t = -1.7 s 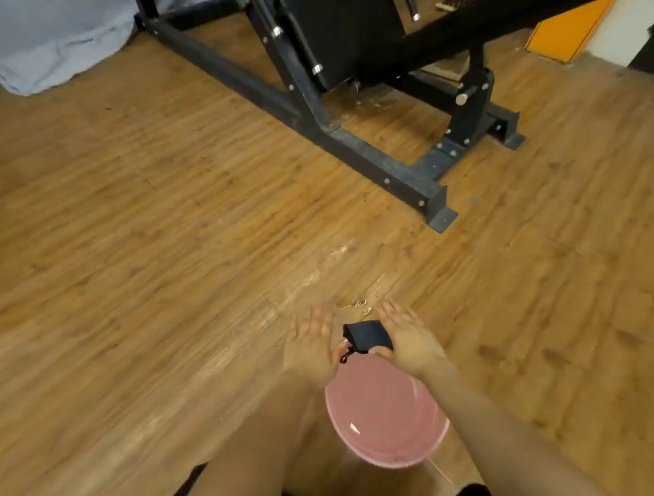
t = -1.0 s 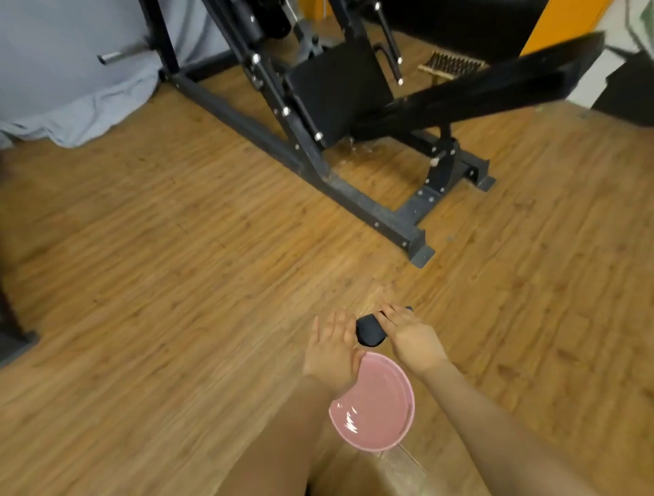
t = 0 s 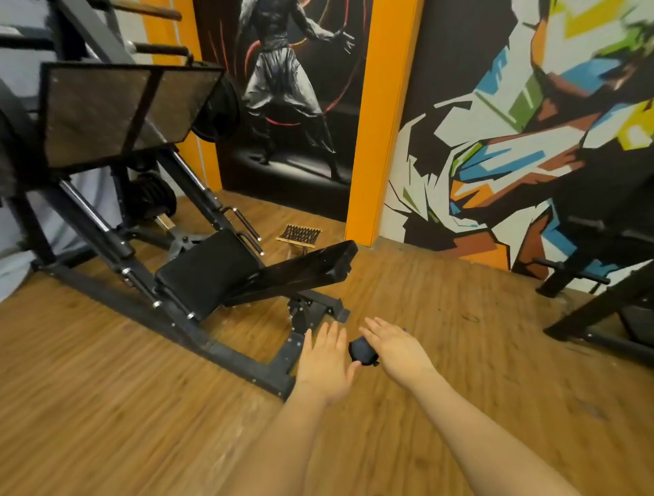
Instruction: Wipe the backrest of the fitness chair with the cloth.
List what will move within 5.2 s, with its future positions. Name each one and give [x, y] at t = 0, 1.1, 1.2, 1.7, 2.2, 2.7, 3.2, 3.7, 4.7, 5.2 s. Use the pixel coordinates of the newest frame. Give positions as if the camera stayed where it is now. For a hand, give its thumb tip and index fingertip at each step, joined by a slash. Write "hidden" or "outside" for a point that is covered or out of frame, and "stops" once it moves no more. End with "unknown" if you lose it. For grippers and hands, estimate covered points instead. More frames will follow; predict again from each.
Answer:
dark blue-gray cloth: [364, 350] [356, 223] [347, 220] [305, 218] [325, 234] [341, 245] [341, 248] [339, 251] [333, 253] [330, 257]
left hand: [359, 355]/[344, 320] [352, 224]/[336, 219] [343, 220]/[327, 216] [303, 218]/[287, 220] [333, 236]/[325, 245] [346, 240]/[350, 249] [343, 240]/[350, 246] [339, 243]/[352, 244] stops
right hand: [379, 340]/[358, 314] [363, 215]/[346, 211] [353, 213]/[337, 210] [306, 211]/[292, 213] [321, 230]/[316, 236] [334, 242]/[340, 247] [340, 246]/[342, 250] [340, 249]/[346, 248] [328, 253]/[336, 253] [327, 255]/[333, 259]

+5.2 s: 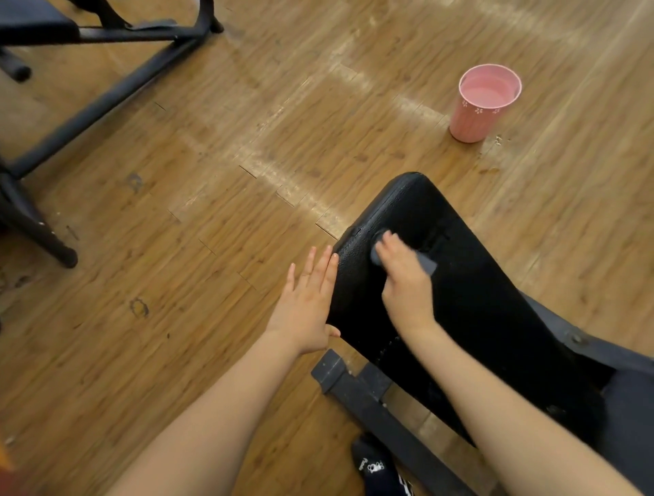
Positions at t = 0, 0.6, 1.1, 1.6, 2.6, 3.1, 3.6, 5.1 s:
dark blue-gray cloth: [388, 256] [430, 213] [362, 305] [349, 297] [439, 217] [441, 212] [437, 209] [392, 326]
left hand: [341, 327]/[329, 253] [340, 328]/[328, 253] [343, 328]/[331, 254] [341, 322]/[327, 259] [378, 327]/[329, 288] [377, 327]/[329, 291] [377, 325]/[328, 289] [394, 366]/[344, 319]
right hand: [392, 268]/[382, 243] [442, 231]/[436, 205] [358, 323]/[353, 296] [353, 309]/[339, 288] [453, 232]/[439, 208] [450, 229]/[439, 204] [450, 225]/[435, 201] [389, 335]/[372, 319]

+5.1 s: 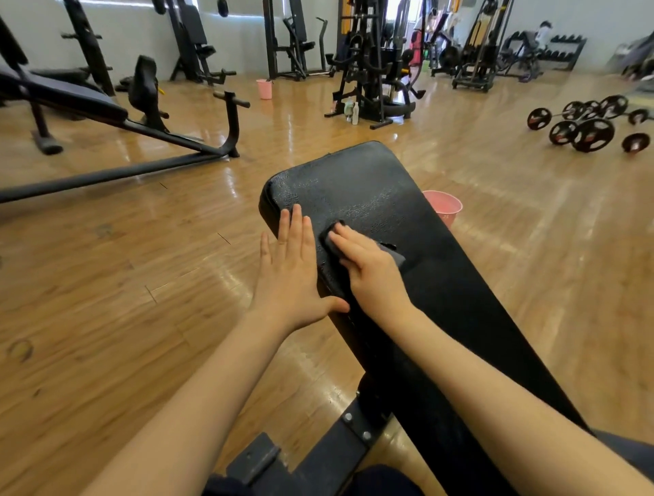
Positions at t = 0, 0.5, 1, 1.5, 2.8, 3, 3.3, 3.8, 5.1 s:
dark blue-gray cloth: [353, 248] [336, 231] [306, 206] [287, 185] [332, 168] [369, 163] [339, 244] [346, 283] [386, 266]
left hand: [351, 301]/[302, 210] [352, 303]/[292, 212] [351, 300]/[280, 231] [349, 309]/[282, 230] [351, 308]/[278, 232] [352, 309]/[279, 235] [348, 311]/[281, 232] [355, 327]/[293, 237] [371, 347]/[308, 257]
right hand: [348, 262]/[331, 236] [338, 247]/[321, 222] [318, 225]/[298, 202] [303, 202]/[281, 180] [356, 188]/[330, 164] [384, 183]/[368, 163] [354, 270]/[335, 242] [353, 299]/[337, 277] [400, 286]/[381, 260]

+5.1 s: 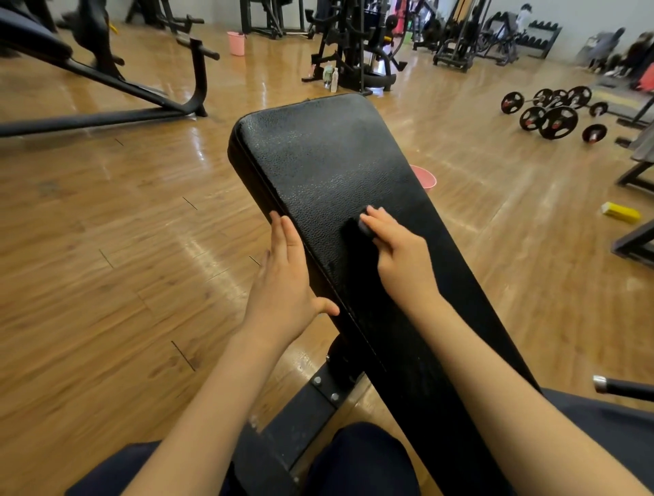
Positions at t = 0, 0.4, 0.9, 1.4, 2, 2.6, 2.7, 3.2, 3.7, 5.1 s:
dark blue-gray cloth: [365, 225] [357, 271] [347, 274] [430, 214] [438, 238] [436, 227] [436, 222] [435, 254] [381, 314] [445, 301]
left hand: [346, 305]/[283, 209] [355, 312]/[288, 223] [355, 311]/[290, 222] [368, 309]/[286, 221] [374, 321]/[295, 233] [373, 329]/[297, 246] [374, 329]/[295, 247] [376, 332]/[301, 246] [381, 373]/[331, 290] [406, 379]/[338, 292]
right hand: [378, 245]/[360, 218] [367, 293]/[349, 264] [350, 295]/[336, 270] [436, 227]/[429, 208] [446, 250]/[436, 231] [446, 240]/[437, 221] [444, 236]/[436, 217] [441, 270]/[433, 246] [389, 344]/[374, 311] [451, 321]/[443, 294]

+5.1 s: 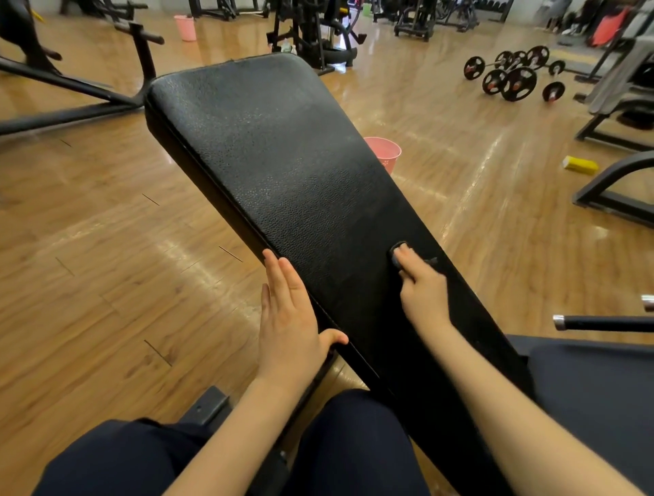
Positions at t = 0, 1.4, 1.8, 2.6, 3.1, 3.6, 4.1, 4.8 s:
dark blue-gray cloth: [399, 257] [327, 277] [360, 238] [326, 249] [338, 217] [387, 226] [396, 283] [400, 291]
left hand: [359, 334]/[277, 255] [338, 328]/[276, 250] [357, 328]/[270, 257] [352, 332]/[270, 246] [354, 328]/[265, 250] [356, 329]/[260, 252] [358, 333]/[271, 248] [359, 335]/[284, 257]
right hand: [406, 275]/[395, 250] [339, 300]/[317, 274] [367, 257]/[358, 233] [334, 271]/[318, 241] [345, 235]/[337, 209] [391, 244]/[387, 221] [408, 306]/[391, 277] [421, 318]/[397, 283]

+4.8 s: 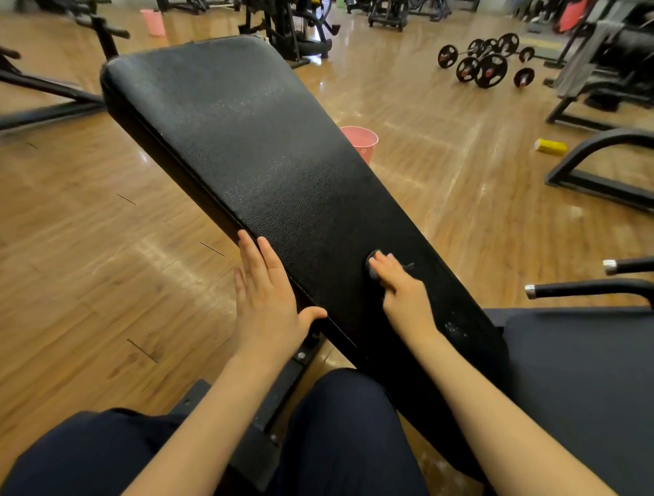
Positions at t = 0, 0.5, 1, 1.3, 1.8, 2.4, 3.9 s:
dark blue-gray cloth: [375, 266] [367, 268] [366, 252] [395, 211] [409, 231] [354, 312] [365, 284]
left hand: [335, 308]/[256, 234] [351, 307]/[264, 242] [353, 308]/[267, 242] [353, 312]/[271, 239] [351, 306]/[267, 240] [351, 315]/[273, 237] [342, 329]/[273, 249]
right hand: [396, 291]/[372, 259] [375, 284]/[361, 255] [368, 268]/[363, 239] [398, 221]/[392, 201] [411, 241]/[395, 223] [356, 337]/[347, 304] [374, 302]/[356, 274]

